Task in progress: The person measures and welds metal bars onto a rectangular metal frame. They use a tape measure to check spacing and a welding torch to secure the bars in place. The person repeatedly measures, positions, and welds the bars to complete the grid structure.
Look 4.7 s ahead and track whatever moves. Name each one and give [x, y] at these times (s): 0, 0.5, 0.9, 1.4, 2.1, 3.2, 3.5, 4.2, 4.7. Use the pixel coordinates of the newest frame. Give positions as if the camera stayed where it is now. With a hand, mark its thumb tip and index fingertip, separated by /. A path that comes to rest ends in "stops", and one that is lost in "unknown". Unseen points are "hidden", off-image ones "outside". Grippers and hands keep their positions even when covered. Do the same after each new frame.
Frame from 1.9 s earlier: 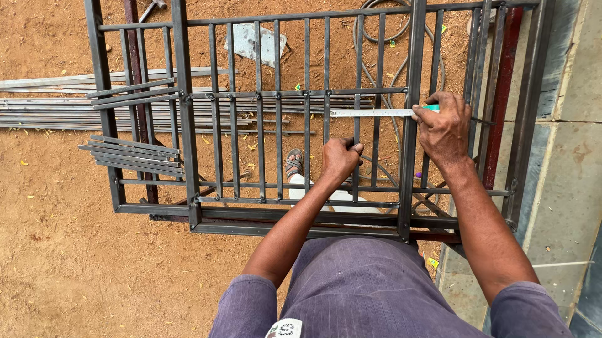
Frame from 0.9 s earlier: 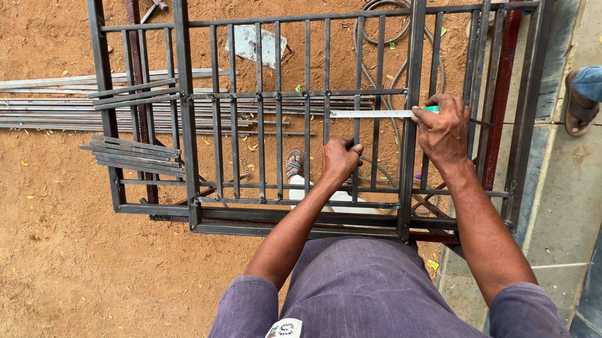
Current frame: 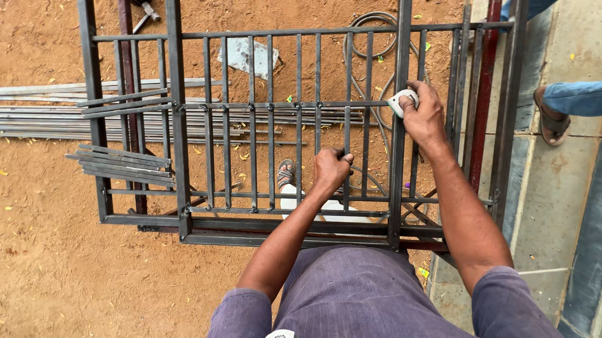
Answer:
right hand: [403, 99]/[410, 86] [352, 101]/[350, 89] [349, 101]/[350, 91] [346, 102]/[350, 92] [346, 101]/[349, 94] [345, 96]/[348, 93] [346, 95]/[350, 93] [349, 88]/[354, 89] [348, 90]/[351, 87]

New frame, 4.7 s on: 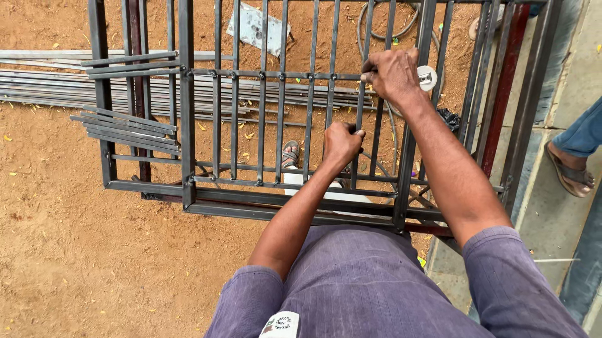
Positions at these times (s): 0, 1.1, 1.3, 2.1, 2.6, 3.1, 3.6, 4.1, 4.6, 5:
black welding electrode holder with rod: hidden hidden hidden [462, 244] [462, 244] [466, 247] [507, 258] [417, 191] [392, 170] [392, 170]
left hand: [361, 133]/[357, 129] [360, 132]/[356, 128] [359, 131]/[355, 127] [355, 133]/[351, 141] [360, 137]/[355, 139] [360, 136]/[355, 143] [357, 134]/[353, 140] stops
right hand: [364, 75]/[368, 73] [360, 75]/[363, 74] [362, 72]/[365, 72] [412, 253]/[417, 245] [444, 233]/[438, 233] [450, 231]/[458, 236] [486, 245]/[525, 258] [387, 208]/[437, 167] [363, 192]/[411, 151] [361, 191]/[409, 150]

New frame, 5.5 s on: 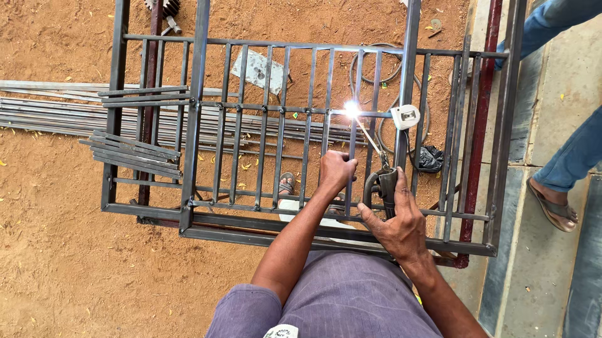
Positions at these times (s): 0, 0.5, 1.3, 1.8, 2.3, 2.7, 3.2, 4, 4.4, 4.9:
black welding electrode holder with rod: [386, 189] [393, 188] [392, 187] [392, 189] [480, 229] [477, 263] [472, 269] stops
short square metal bar: [351, 163] [355, 161] [357, 160] [357, 161] [356, 166] [364, 166] [375, 177] [368, 177] [364, 172] [368, 167]
left hand: [356, 160]/[354, 160] [357, 159]/[353, 160] [358, 159]/[357, 163] [358, 159]/[357, 161] [357, 158]/[354, 161] [351, 156]/[350, 161] [362, 159]/[358, 162] [361, 153]/[357, 156] stops
right hand: [359, 209]/[402, 169] [366, 208]/[409, 169] [364, 208]/[407, 169] [365, 209]/[408, 170] [446, 228]/[492, 222] [452, 245]/[490, 262] [455, 251]/[473, 266] [351, 208]/[357, 202] stops

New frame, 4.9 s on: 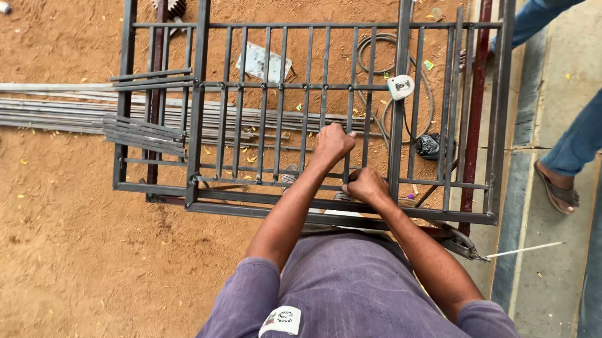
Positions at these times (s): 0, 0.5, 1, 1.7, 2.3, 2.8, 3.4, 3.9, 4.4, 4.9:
white and teal tape measure: [401, 87] [401, 87] [408, 84] [420, 169] [433, 172] [437, 170] [434, 170] stops
short square metal bar: [348, 138] [365, 132] [365, 132] [365, 132] [365, 132] [365, 132] [365, 132] [365, 132] [371, 126] [372, 123]
left hand: [354, 134]/[341, 142] [358, 151]/[346, 137] [359, 186]/[359, 137] [374, 181]/[365, 154] [332, 147]/[331, 154] [309, 134]/[307, 139] [337, 142]/[323, 134] [371, 144]/[347, 106] [368, 137]/[352, 119] [369, 138]/[352, 120]
right hand: [346, 190]/[350, 189] [351, 182]/[355, 176] [399, 97]/[417, 75] [405, 175]/[419, 159] [420, 177]/[420, 169] [428, 176]/[424, 171] stops

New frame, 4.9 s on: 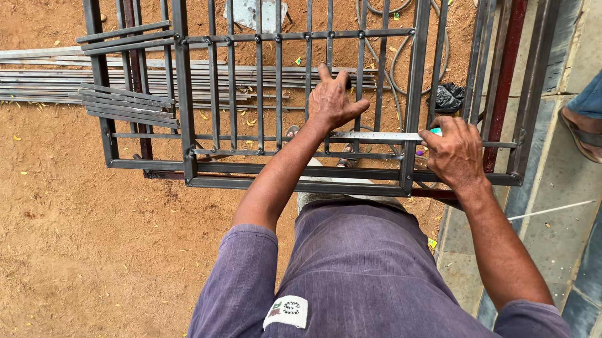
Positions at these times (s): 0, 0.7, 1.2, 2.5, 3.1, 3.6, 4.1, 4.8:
white and teal tape measure: [435, 133] [434, 132] [431, 132] [406, 52] stops
black welding electrode holder with rod: [467, 218] [467, 218] [467, 218] [467, 218] [471, 203] [480, 224] [388, 261] [392, 265]
short square metal bar: [359, 94] [358, 92] [356, 93] [350, 104] [351, 107] [348, 110] [347, 105] [346, 105]
left hand: [363, 102]/[344, 82] [360, 102]/[344, 80] [362, 104]/[345, 79] [354, 111]/[334, 90] [359, 108]/[336, 88] [356, 111]/[336, 88] [355, 109]/[334, 88] [354, 106]/[332, 86]
right hand: [428, 139]/[422, 138] [425, 138]/[421, 135] [425, 138]/[421, 135] [423, 181]/[428, 177] [451, 187]/[458, 204] [468, 214]/[484, 208] [367, 267]/[409, 241] [365, 268]/[409, 239]

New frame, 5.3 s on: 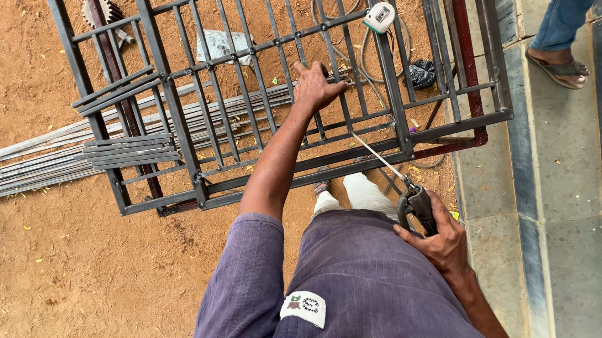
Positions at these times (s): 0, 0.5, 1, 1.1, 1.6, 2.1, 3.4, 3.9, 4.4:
black welding electrode holder with rod: [420, 209] [418, 209] [416, 210] [416, 211] [417, 210] [441, 199] [466, 161] [470, 153] hidden
left hand: [344, 87]/[320, 75] [342, 88]/[320, 76] [343, 89]/[320, 76] [342, 90]/[320, 76] [346, 89]/[319, 69] [345, 87]/[319, 73] [339, 95]/[303, 72] [351, 87]/[323, 71] [293, 77]/[285, 80]
right hand: [396, 232]/[427, 193] [394, 230]/[426, 190] [394, 231]/[424, 191] [393, 230]/[424, 191] [395, 230]/[425, 190] [410, 212]/[452, 186] [450, 156]/[464, 159] [440, 168]/[446, 173] unknown

